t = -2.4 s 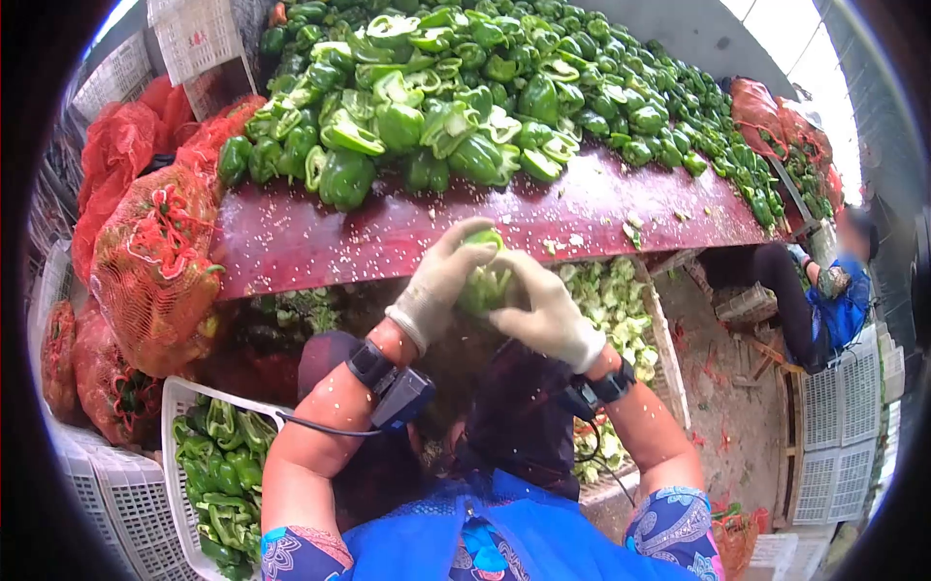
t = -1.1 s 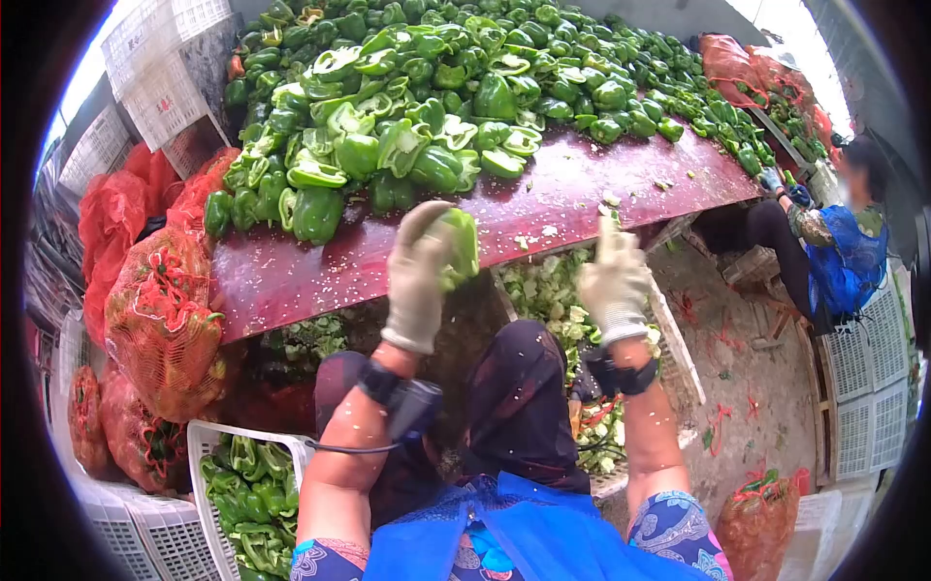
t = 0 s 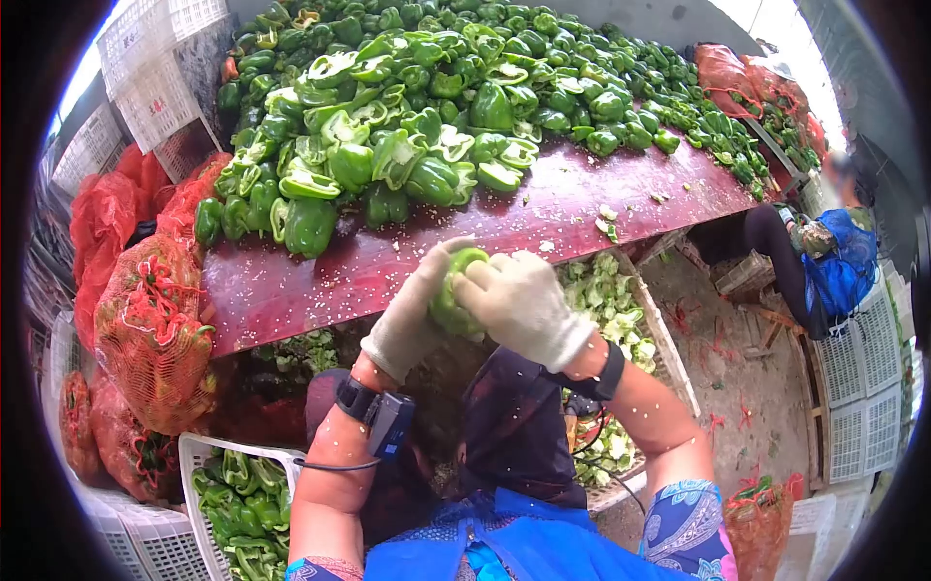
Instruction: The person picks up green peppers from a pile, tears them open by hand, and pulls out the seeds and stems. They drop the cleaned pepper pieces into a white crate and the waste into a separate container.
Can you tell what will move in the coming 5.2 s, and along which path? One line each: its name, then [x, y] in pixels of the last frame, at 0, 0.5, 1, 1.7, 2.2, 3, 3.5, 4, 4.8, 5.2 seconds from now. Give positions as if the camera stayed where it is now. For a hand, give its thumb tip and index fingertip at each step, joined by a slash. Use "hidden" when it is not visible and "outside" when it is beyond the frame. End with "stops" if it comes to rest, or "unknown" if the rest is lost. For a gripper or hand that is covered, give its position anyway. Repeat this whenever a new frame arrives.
hollow green pepper half: [457, 290] [443, 289] [255, 345] hidden hidden hidden hidden hidden hidden hidden
long green pepper half: [499, 176] [499, 176] [499, 176] [482, 194] [448, 266] [466, 246] [383, 205] [209, 402] hidden hidden
lobed green pepper piece: [487, 147] [487, 147] [487, 147] [487, 147] [487, 147] [487, 147] [487, 147] [487, 147] [475, 290] [461, 271]
left hand: [445, 256]/[473, 247] [423, 283]/[442, 240] [287, 367]/[281, 338] [303, 282]/[318, 272] [445, 243]/[460, 215] [439, 225]/[459, 215] [388, 228]/[368, 186] [204, 416]/[189, 386] [457, 245]/[481, 255] [442, 247]/[457, 233]
right hand: [473, 296]/[475, 295] [563, 250]/[574, 240] [552, 265]/[556, 239] [513, 217]/[510, 213] [474, 275]/[453, 243] [542, 247]/[551, 228] [542, 240]/[547, 195] [510, 178]/[513, 181] [491, 299]/[479, 274] [474, 262]/[475, 248]

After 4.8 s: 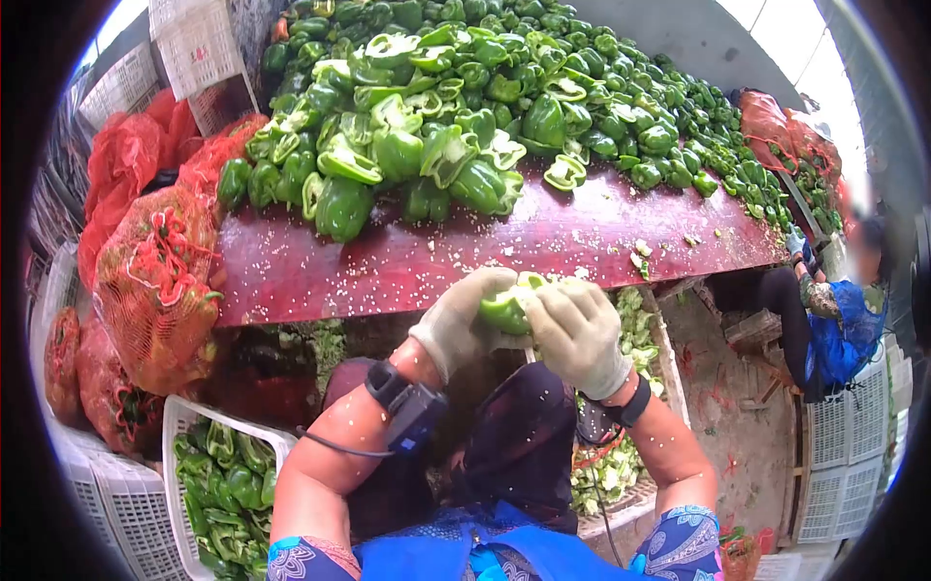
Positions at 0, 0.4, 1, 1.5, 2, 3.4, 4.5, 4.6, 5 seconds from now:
lobed green pepper piece: [509, 306] [499, 286] [539, 334] [429, 288] [454, 307] hidden hidden hidden hidden
small green pepper half: [564, 173] [564, 173] [564, 173] [564, 173] hidden [395, 328] [227, 321] [274, 272] [261, 316]
large green pepper half: [477, 186] [477, 186] [477, 186] [477, 186] [477, 186] [477, 186] [431, 192] [434, 213] [412, 256]
split green pepper piece with core: hidden hidden hidden hidden hidden hidden [436, 226] [431, 246] [431, 246]
left hand: [510, 262]/[528, 275] [499, 264]/[513, 251] [539, 327]/[571, 306] [418, 262]/[424, 242] [438, 286]/[441, 262] [354, 309]/[378, 278] [257, 333]/[230, 302] [293, 297]/[287, 267] [219, 298]/[255, 278]
right hand: [536, 324]/[532, 299] [525, 284]/[530, 270] [540, 339]/[549, 283] [536, 210]/[544, 199] [544, 195]/[543, 186] [377, 387]/[364, 368] [442, 198]/[439, 160] [448, 219]/[443, 177] [422, 244]/[425, 220]

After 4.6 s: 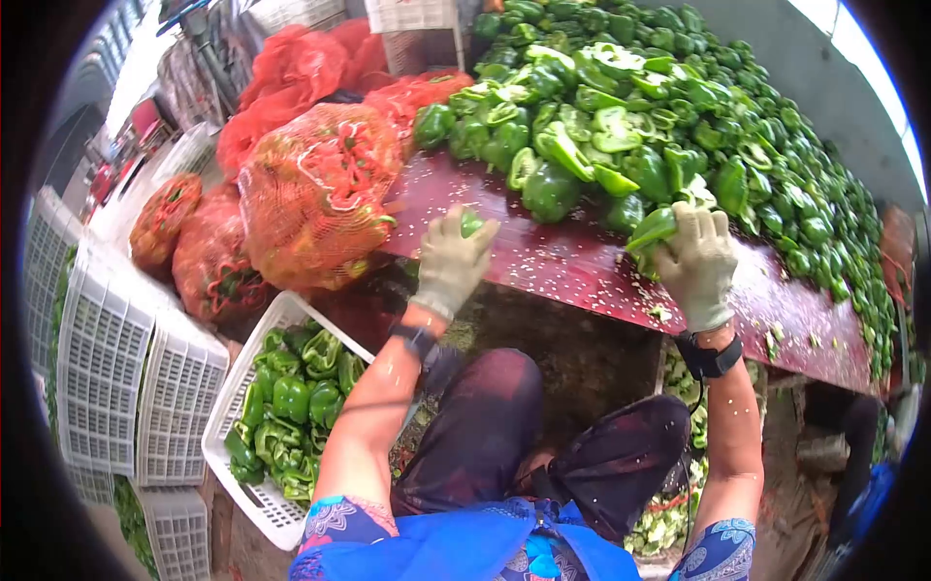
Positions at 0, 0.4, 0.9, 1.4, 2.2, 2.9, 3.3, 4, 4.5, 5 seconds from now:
small green pepper half: [470, 224] [463, 256] [496, 291] [506, 311] [522, 312] [398, 325] [251, 342] stops
large green pepper half: [652, 232] [616, 262] [590, 243] [590, 243] [590, 243] [590, 243] [584, 244] [533, 235] [540, 248] [531, 288]
left hand: [481, 253]/[489, 224] [424, 225]/[471, 223] [469, 262]/[522, 261] [473, 276]/[521, 285] [504, 284]/[536, 278] [385, 328]/[397, 292] [322, 350]/[314, 324] [531, 230]/[531, 211] [534, 248]/[538, 224] [525, 255]/[548, 258]
right hand: [665, 244]/[678, 207] [630, 255]/[640, 235] [507, 306]/[506, 293] [596, 284]/[605, 299] [614, 286]/[625, 289] [573, 285]/[581, 284] [595, 257]/[590, 242] [556, 261]/[551, 234] [557, 290]/[544, 260] [547, 316]/[537, 300]

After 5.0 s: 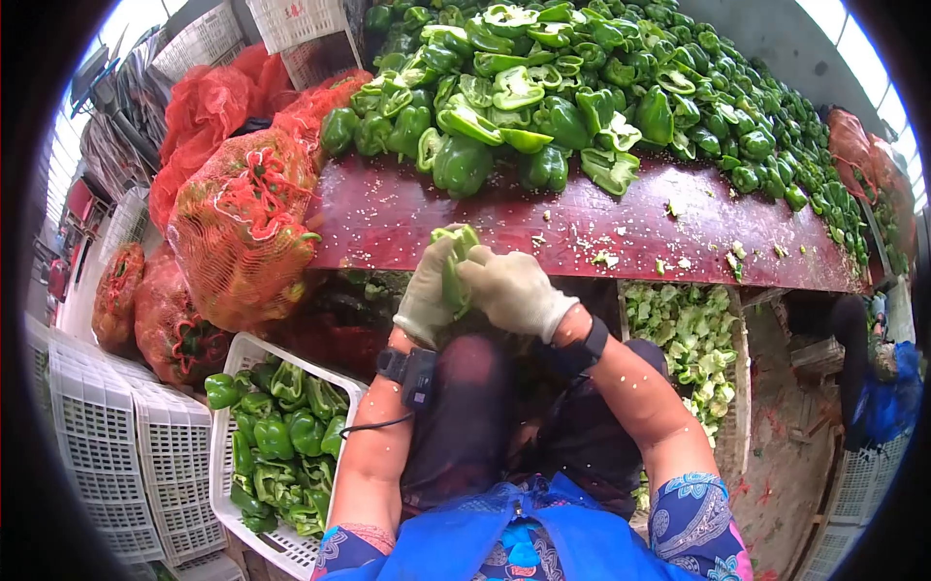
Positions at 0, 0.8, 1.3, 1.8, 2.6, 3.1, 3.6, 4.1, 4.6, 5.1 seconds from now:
large green pepper half: [457, 267] [413, 272] [422, 256] [365, 257] hidden hidden hidden hidden hidden hidden
split green pepper piece with core: hidden hidden hidden hidden hidden hidden [372, 358] [385, 393] [427, 386] [433, 377]
left hand: [442, 235]/[469, 232] [377, 260]/[400, 242] [428, 278]/[442, 246] [314, 247]/[348, 214] [346, 329]/[329, 297] [340, 310]/[342, 306] [328, 320]/[339, 308] [403, 344]/[419, 319] [445, 375]/[449, 328] [437, 370]/[440, 323]
right hand: [481, 291]/[467, 278] [580, 205]/[571, 173] [555, 236]/[558, 218] [520, 266]/[523, 258] [499, 355]/[500, 347] [511, 368]/[514, 359] [449, 346]/[430, 318] [464, 372]/[447, 343] [472, 348]/[476, 338] [530, 318]/[517, 314]

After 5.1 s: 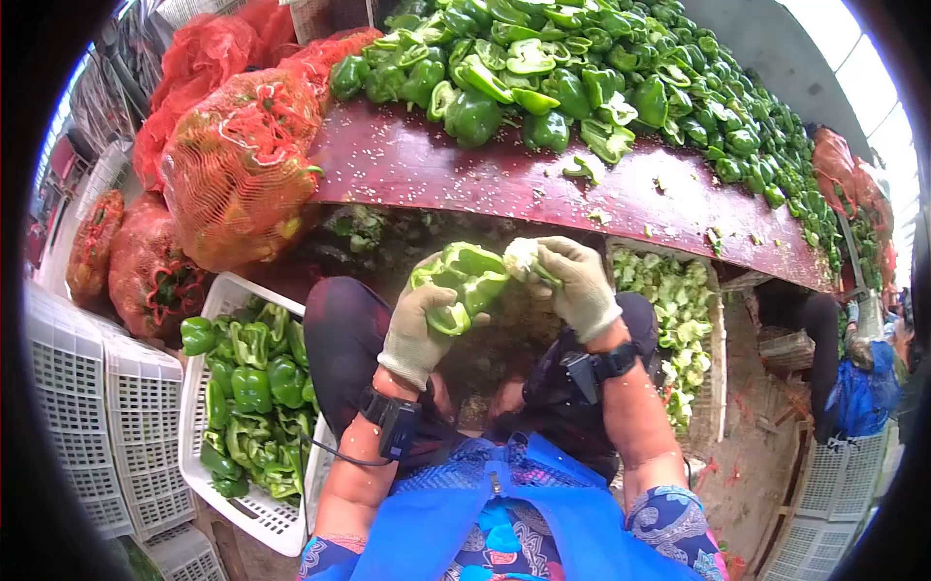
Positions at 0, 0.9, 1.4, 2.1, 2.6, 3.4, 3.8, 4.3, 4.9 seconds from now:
split green pepper piece with core: [458, 285] [356, 183] [355, 215] [337, 201] [339, 216] [399, 208] [433, 216] [414, 218] [292, 170]
whole green pepper with stem: hidden hidden hidden [525, 275] [499, 144] [514, 143] stops
left hand: [448, 293]/[451, 251] [324, 158]/[341, 169] [295, 193]/[336, 195] [315, 191]/[325, 185] [290, 201]/[311, 176] [341, 189]/[367, 179] [447, 215]/[429, 188] [354, 188]/[393, 178] [277, 158]/[274, 148]
right hand: [539, 250]/[526, 247] [552, 264]/[559, 261] [555, 266]/[563, 260] [535, 294]/[537, 257] [505, 165]/[506, 114] [499, 197]/[499, 182] [417, 265]/[421, 254] [486, 201]/[490, 198] [561, 158]/[565, 149]

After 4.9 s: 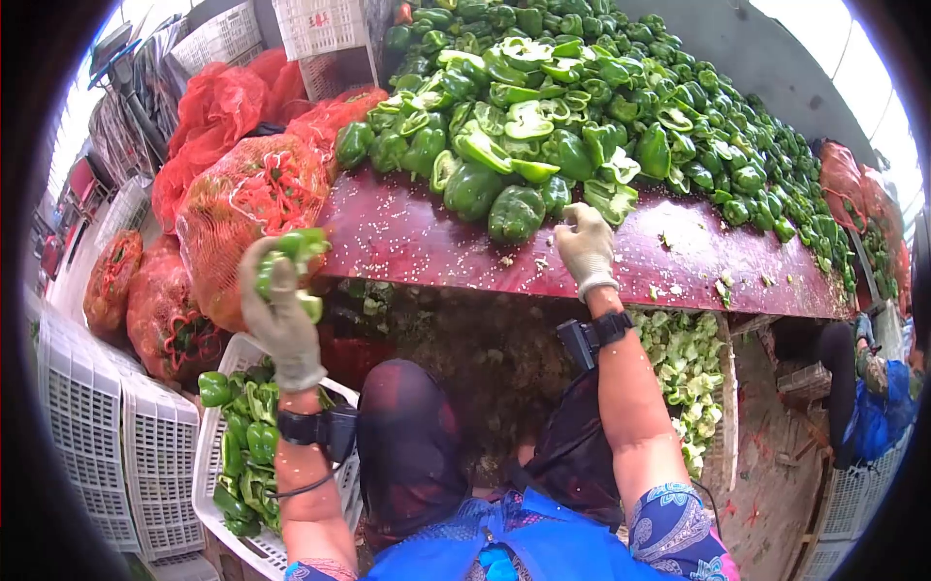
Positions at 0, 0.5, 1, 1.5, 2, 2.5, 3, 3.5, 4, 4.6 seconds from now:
whole green pepper with stem: [516, 215] [503, 229] [495, 249] [472, 254] [475, 280] [492, 272] [503, 259] [493, 277] [495, 285] [512, 241]
left hand: [276, 259]/[275, 241] [283, 393]/[252, 359] [484, 287]/[492, 242] [450, 247]/[457, 235] [482, 263]/[474, 264] [489, 258]/[488, 244] [485, 226]/[492, 233] [487, 307]/[494, 264] [476, 304]/[486, 276] [451, 249]/[465, 212]
right hand: [561, 228]/[565, 218] [504, 216]/[523, 202] [499, 254]/[514, 244] [478, 281]/[488, 234] [466, 307]/[484, 280] [469, 287]/[500, 274] [487, 272]/[503, 256] [507, 299]/[496, 242] [512, 314]/[492, 269] [564, 263]/[549, 229]

